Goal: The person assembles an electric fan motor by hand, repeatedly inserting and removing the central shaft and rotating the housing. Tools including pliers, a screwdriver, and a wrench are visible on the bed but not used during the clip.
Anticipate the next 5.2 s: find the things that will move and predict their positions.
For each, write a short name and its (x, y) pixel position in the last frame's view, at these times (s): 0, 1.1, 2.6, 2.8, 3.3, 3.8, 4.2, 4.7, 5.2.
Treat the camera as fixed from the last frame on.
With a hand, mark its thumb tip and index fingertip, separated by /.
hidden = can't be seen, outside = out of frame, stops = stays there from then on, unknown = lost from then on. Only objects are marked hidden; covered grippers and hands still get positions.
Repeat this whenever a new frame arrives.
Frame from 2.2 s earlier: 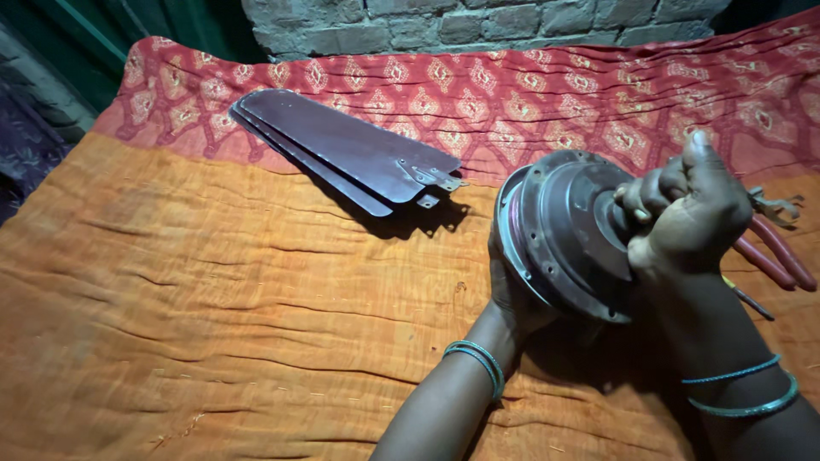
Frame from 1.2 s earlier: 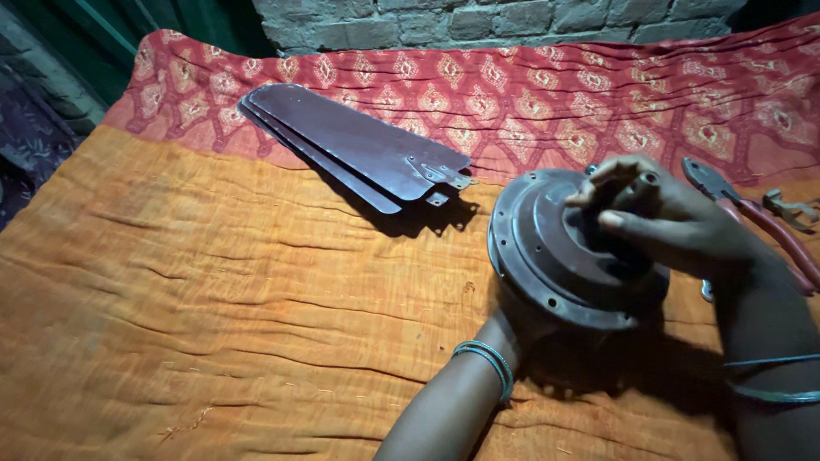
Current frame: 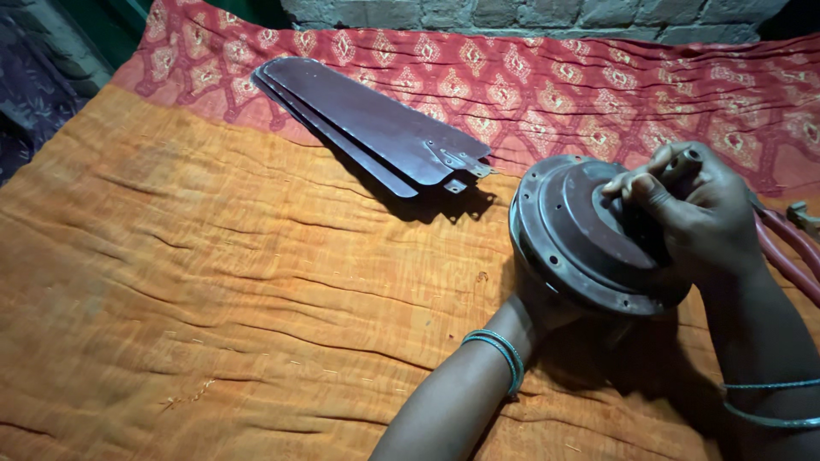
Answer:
round metal fan motor housing with shaft: (598, 234) (594, 235) (597, 239) (593, 237) (581, 227) (582, 227) (578, 229) stops
left hand: (548, 225)/(590, 216) (611, 254)/(603, 196) (511, 215)/(598, 207) (507, 216)/(591, 207) (505, 224)/(582, 217) (506, 227)/(578, 221) (509, 227)/(577, 223) (512, 222)/(577, 219) (520, 213)/(584, 209)
right hand: (639, 177)/(650, 175) (644, 174)/(661, 176) (645, 172)/(662, 177) (640, 175)/(659, 177) (618, 192)/(644, 191) (618, 192)/(644, 190) (610, 199)/(639, 201) (607, 202)/(635, 206) (605, 203)/(631, 220)

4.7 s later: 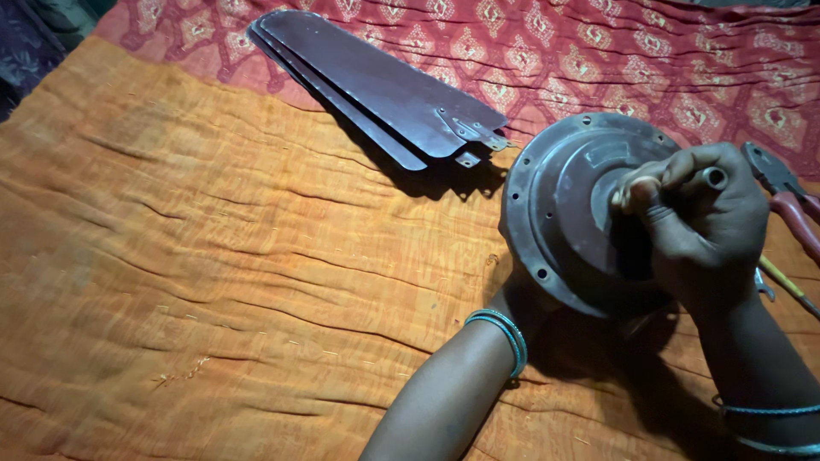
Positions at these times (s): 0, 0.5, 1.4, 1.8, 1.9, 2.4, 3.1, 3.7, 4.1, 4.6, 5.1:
round metal fan motor housing with shaft: (597, 215) (595, 218) (593, 231) (590, 234) (591, 233) (595, 231) (591, 235) (603, 234) (610, 232) (606, 235) (597, 229)
left hand: (524, 202)/(596, 199) (533, 193)/(604, 189) (530, 233)/(587, 235) (531, 233)/(586, 234) (532, 232)/(586, 233) (534, 234)/(583, 235) (541, 233)/(585, 235) (558, 229)/(599, 232) (567, 225)/(606, 228) (567, 227)/(601, 229) (557, 222)/(587, 225)
right hand: (638, 183)/(671, 188) (635, 184)/(664, 204) (635, 176)/(663, 195) (628, 180)/(656, 206) (640, 176)/(666, 208) (641, 176)/(668, 216) (613, 203)/(636, 182) (672, 156)/(655, 187) (705, 150)/(688, 192) (700, 151)/(681, 187) (674, 162)/(665, 196)

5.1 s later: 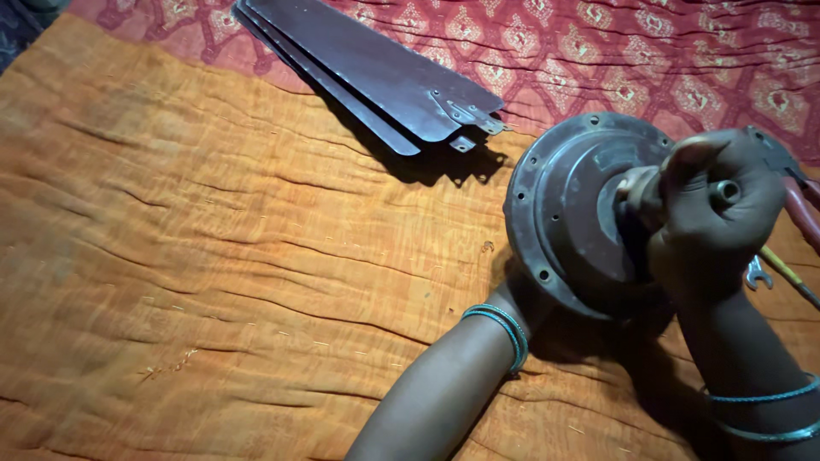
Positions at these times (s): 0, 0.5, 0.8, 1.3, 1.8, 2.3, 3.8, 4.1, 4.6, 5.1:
round metal fan motor housing with shaft: (597, 215) (596, 222) (580, 232) (562, 249) (558, 252) (559, 250) (553, 257) stops
left hand: (555, 207)/(586, 210) (544, 192)/(571, 194) (520, 175)/(543, 179) (506, 149)/(529, 172) (490, 138)/(538, 177) (478, 134)/(550, 166) (517, 190)/(543, 174) (516, 192)/(540, 175) (514, 196)/(532, 177) (515, 199)/(532, 177)
right hand: (684, 144)/(672, 181) (701, 136)/(673, 180) (664, 148)/(646, 186) (585, 196)/(583, 216) (577, 195)/(579, 218) (592, 187)/(592, 212) (583, 203)/(581, 232) (581, 207)/(576, 234) (580, 193)/(575, 224) (567, 213)/(580, 229)

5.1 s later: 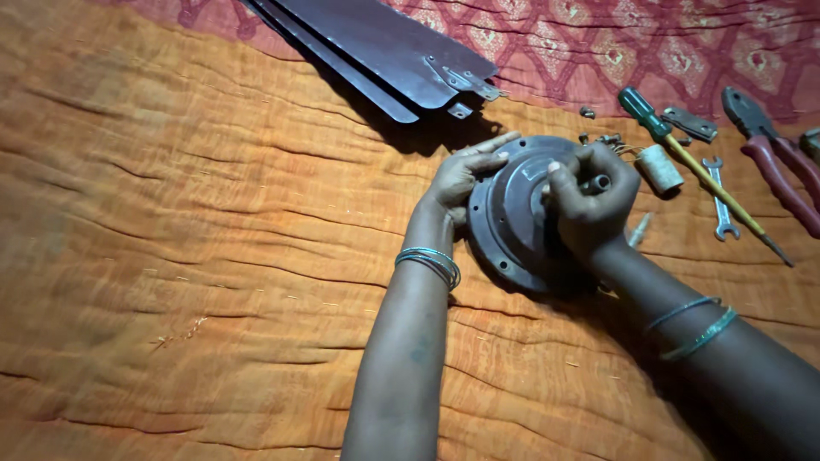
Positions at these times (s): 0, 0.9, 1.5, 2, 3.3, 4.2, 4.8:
round metal fan motor housing with shaft: (545, 214) (547, 210) (547, 211) (547, 208) (551, 202) (554, 198) (554, 195)
left hand: (504, 157)/(521, 134) (505, 151)/(514, 131) (505, 151)/(525, 131) (502, 145)/(527, 126) (474, 101)/(528, 117) (488, 103)/(523, 118) (507, 127)/(487, 137)
right hand: (555, 168)/(568, 182) (546, 180)/(569, 190) (545, 178)/(579, 192) (544, 178)/(584, 193) (574, 133)/(570, 177) (559, 179)/(563, 157) (587, 168)/(575, 137)

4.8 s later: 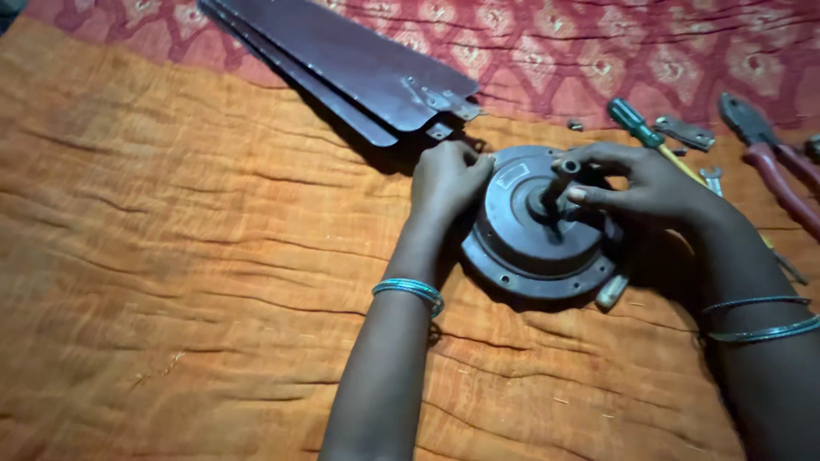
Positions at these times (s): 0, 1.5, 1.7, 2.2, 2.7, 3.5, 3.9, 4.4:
round metal fan motor housing with shaft: (542, 223) (531, 222) (528, 222) (528, 222) (526, 222) stops
left hand: (493, 156)/(475, 165) (490, 154)/(486, 153) (485, 159)/(478, 162) (482, 161)/(475, 166) (481, 162)/(473, 167) (478, 156)/(462, 172) (480, 162)/(451, 187) (477, 159)/(448, 186)
right hand: (573, 197)/(562, 165) (631, 205)/(629, 183) (669, 192)/(669, 182) (620, 213)/(625, 205) (663, 234)/(650, 216) (609, 136)/(606, 122) (595, 135)/(592, 120) (584, 129)/(587, 116)

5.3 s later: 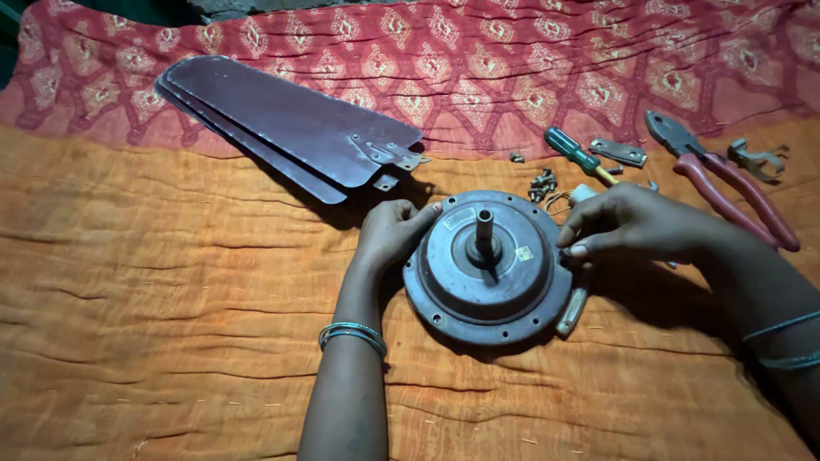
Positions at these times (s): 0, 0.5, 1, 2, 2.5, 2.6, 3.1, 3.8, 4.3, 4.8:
left hand: (439, 207)/(411, 235) (439, 207)/(412, 235) (439, 207)/(413, 235) (439, 207)/(411, 235) (431, 199)/(421, 229) stops
right hand: (574, 256)/(564, 250) (574, 263)/(562, 256) (587, 253)/(575, 232) (576, 279)/(554, 261) (570, 275)/(560, 260) (567, 277)/(562, 260) (576, 271)/(558, 259) (578, 269)/(567, 263) stops

